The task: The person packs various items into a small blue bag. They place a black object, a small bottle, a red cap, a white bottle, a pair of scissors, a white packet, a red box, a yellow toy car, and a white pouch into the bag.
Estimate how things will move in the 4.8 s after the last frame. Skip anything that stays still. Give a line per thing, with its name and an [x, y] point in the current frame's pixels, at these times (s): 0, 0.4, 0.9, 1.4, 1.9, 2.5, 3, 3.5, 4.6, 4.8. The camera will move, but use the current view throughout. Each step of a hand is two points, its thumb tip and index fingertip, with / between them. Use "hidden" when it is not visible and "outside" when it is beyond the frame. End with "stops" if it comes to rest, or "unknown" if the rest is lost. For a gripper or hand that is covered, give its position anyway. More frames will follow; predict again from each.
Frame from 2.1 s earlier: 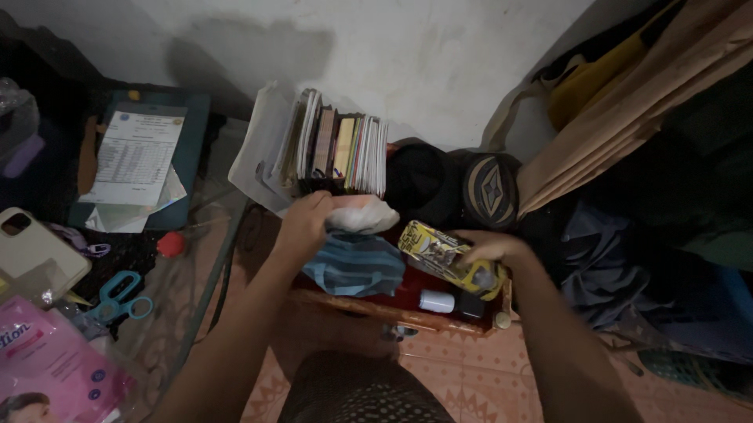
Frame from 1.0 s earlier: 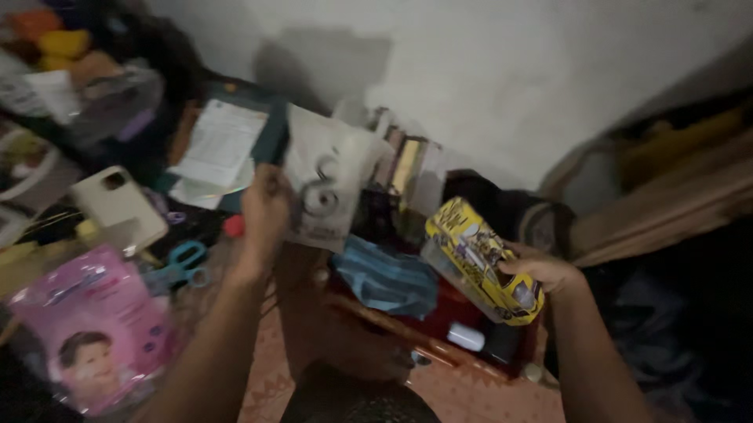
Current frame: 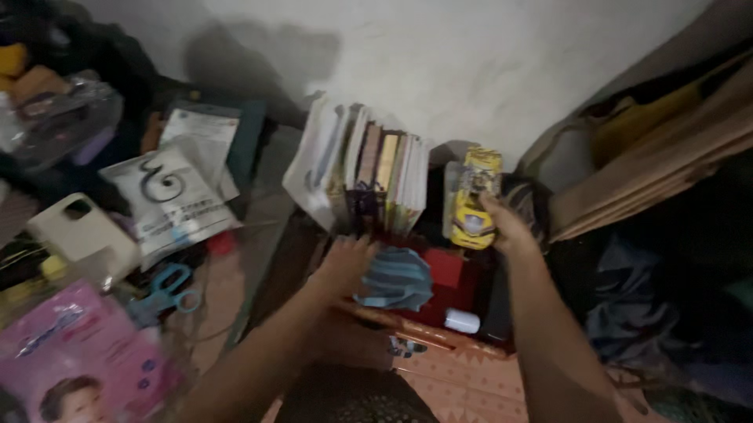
yellow car-shaped tin: [476, 197] [445, 195] [437, 197] [454, 271] [408, 281] [411, 269] [368, 288] [363, 289] [383, 293] [383, 293]
clear plastic crayon case: [453, 200] [446, 222] [438, 252] [429, 282] hidden hidden hidden [386, 261] [377, 263] [373, 270]
small blue mesh bag: [394, 280] [394, 271] [386, 256] [348, 203] [338, 206] [336, 208] [342, 215] [347, 219] [355, 225] [355, 225]
left hand: [365, 283]/[374, 246] [367, 266]/[377, 256] [351, 247]/[358, 243] [290, 201]/[291, 189] [279, 208]/[277, 196] [281, 213]/[281, 199] [287, 222]/[286, 206] [294, 223]/[296, 210] [309, 226]/[306, 214] [308, 226]/[307, 215]
right hand: [483, 192]/[473, 190] [440, 195]/[455, 188] [442, 201]/[455, 194] [468, 271]/[451, 261] [419, 275]/[412, 261] [421, 276]/[423, 253] [381, 287]/[377, 262] [374, 283]/[380, 275] [399, 274]/[395, 257] [412, 267]/[408, 259]

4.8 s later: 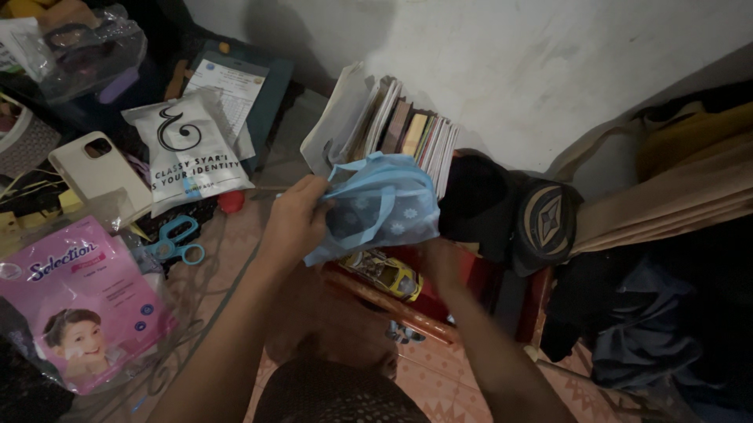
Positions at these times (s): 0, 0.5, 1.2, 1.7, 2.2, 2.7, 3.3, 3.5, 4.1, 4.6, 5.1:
clear plastic crayon case: [390, 256] [378, 269] [378, 270] [375, 268] [385, 269] stops
small blue mesh bag: [378, 208] [375, 202] [377, 204] [395, 204] [427, 205] [435, 211] [418, 205] [417, 204] [418, 196] [406, 191] [415, 193]
black rectangular case: [509, 303] [509, 303] [509, 303] [509, 303] [534, 298] [524, 287] [456, 261] [435, 256] [427, 252] [399, 244] [399, 245]
left hand: [329, 202]/[329, 190] [318, 199]/[322, 185] [321, 200]/[324, 187] [344, 197]/[348, 183] [378, 193]/[381, 182] [390, 193]/[391, 182] [366, 192]/[370, 179] [367, 190]/[370, 177] [367, 184]/[368, 172] [354, 177]/[355, 167] [364, 179]/[368, 167]
right hand: [426, 255]/[423, 247] [386, 266]/[389, 253] [385, 264]/[384, 244] [378, 257]/[373, 241] [492, 298]/[546, 297] [491, 305]/[532, 280] [439, 271]/[461, 241] [424, 271]/[440, 231] [445, 260]/[455, 271] [416, 250]/[426, 230] [415, 251]/[433, 229]

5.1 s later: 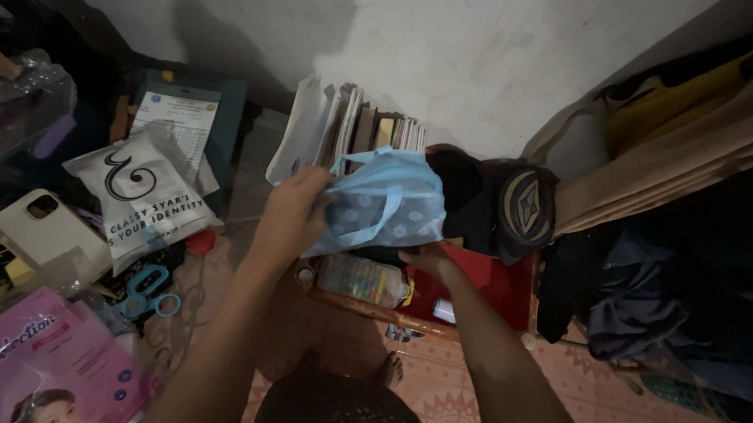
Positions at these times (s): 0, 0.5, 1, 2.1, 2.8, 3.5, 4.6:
small blue mesh bag: [382, 203] [405, 212] [477, 262] [483, 302] [485, 277] [480, 270] [480, 270]
small bottle with white cap: [441, 310] [441, 310] [441, 310] [574, 308] [519, 313] hidden [492, 321]
left hand: [328, 197]/[330, 185] [359, 201]/[363, 194] [461, 247]/[464, 237] [478, 291]/[494, 287] [489, 284]/[488, 245] [390, 234]/[382, 219] [361, 229]/[350, 230]
right hand: [398, 256]/[413, 230] [406, 256]/[410, 241] [458, 327]/[463, 305] [552, 312]/[551, 298] [495, 322]/[501, 299] [470, 309]/[474, 297] [401, 238]/[404, 231]

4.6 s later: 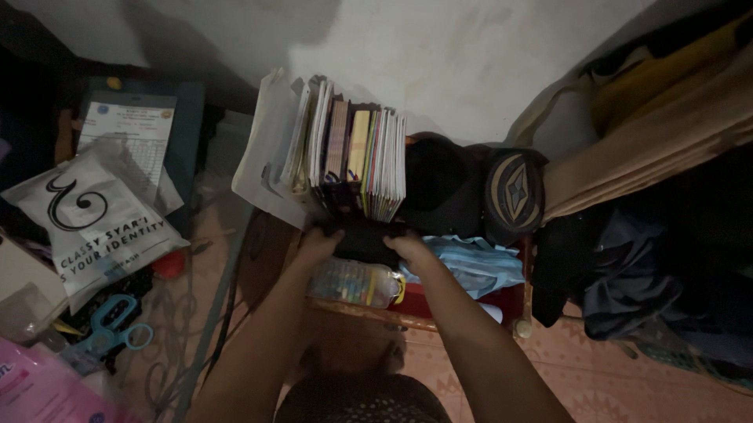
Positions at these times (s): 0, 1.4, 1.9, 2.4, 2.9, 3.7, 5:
yellow car-shaped tin: [376, 290] [376, 290] [376, 290] [376, 290] [376, 290] [350, 291] [345, 287]
clear plastic crayon case: [354, 284] [349, 298] [349, 301] [351, 290] [354, 295] hidden hidden
black rectangular case: [364, 242] [346, 245] [346, 245] [346, 245] [346, 245] [346, 245] [341, 242]
left hand: [342, 232]/[330, 233] [316, 286]/[310, 263] [326, 277]/[316, 264] [319, 249]/[324, 243] [317, 247]/[324, 242] [320, 307]/[324, 276] [240, 257]/[208, 239]
right hand: [383, 237]/[386, 229] [380, 288]/[382, 276] [400, 270]/[392, 268] [413, 252]/[406, 257] [415, 251]/[404, 254] [375, 302]/[379, 284] [369, 240]/[378, 225]

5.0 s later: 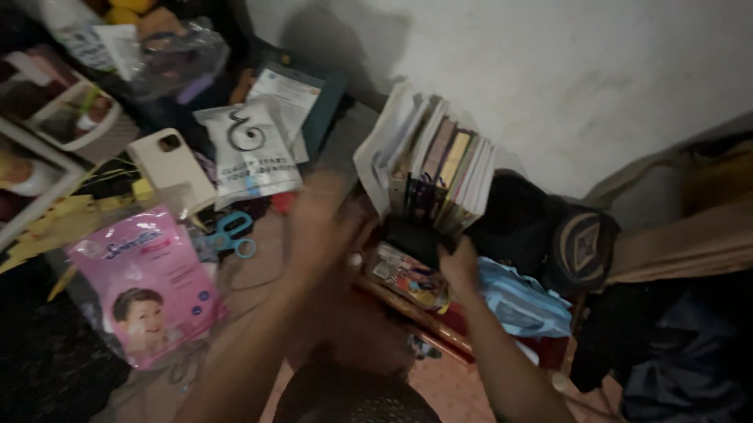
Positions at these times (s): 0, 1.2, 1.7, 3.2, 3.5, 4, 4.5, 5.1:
white printed plastic pouch: [249, 150] [352, 149] [236, 107] [526, 349] [526, 353] [536, 346] stops
small bottle with white cap: [526, 352] [526, 352] [526, 352] [534, 392] [544, 383] [501, 317] [459, 305] [467, 314]
left hand: [352, 210]/[336, 186] [338, 191]/[309, 145] [250, 136]/[226, 107] [505, 362]/[527, 331] [510, 385]/[535, 334] [458, 278]/[461, 273] [449, 313]/[447, 303] [386, 219]/[385, 210]
right hand: [441, 245]/[453, 236] [511, 326]/[518, 321] [447, 278]/[454, 265] [530, 401]/[542, 376] [534, 390]/[545, 362] [498, 317]/[515, 292] [467, 295]/[475, 287] [440, 263]/[453, 256]

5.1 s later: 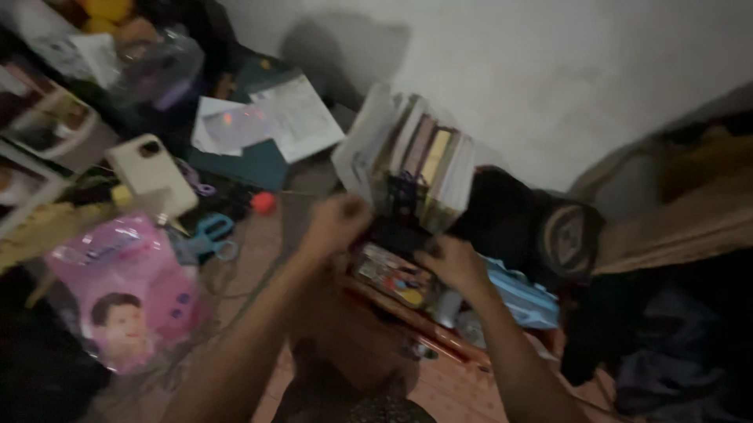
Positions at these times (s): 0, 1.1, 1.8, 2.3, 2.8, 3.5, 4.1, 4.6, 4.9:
printed sheet in plastic sleeve: [296, 118] [331, 42] [269, 104] [268, 108] [206, 55] [296, 81] [253, 127] [253, 127] [260, 130]
shiny packet with white paper: [232, 125] [157, 81] [170, 79] [160, 82] [136, 82] [134, 111] [103, 133] stops
left hand: [364, 215]/[363, 207] [190, 99]/[178, 114] [191, 121]/[189, 121] [186, 123]/[185, 118] [165, 115]/[167, 115] [200, 165]/[180, 151] [122, 234]/[78, 223] [180, 209]/[157, 188] [215, 213]/[206, 198]
right hand: [419, 257]/[433, 251] [351, 73]/[355, 69] [292, 109]/[298, 100] [292, 120]/[299, 115] [224, 66]/[236, 54] [317, 101]/[324, 97] [238, 204]/[249, 180] [247, 213]/[260, 195] [280, 163]/[291, 155]

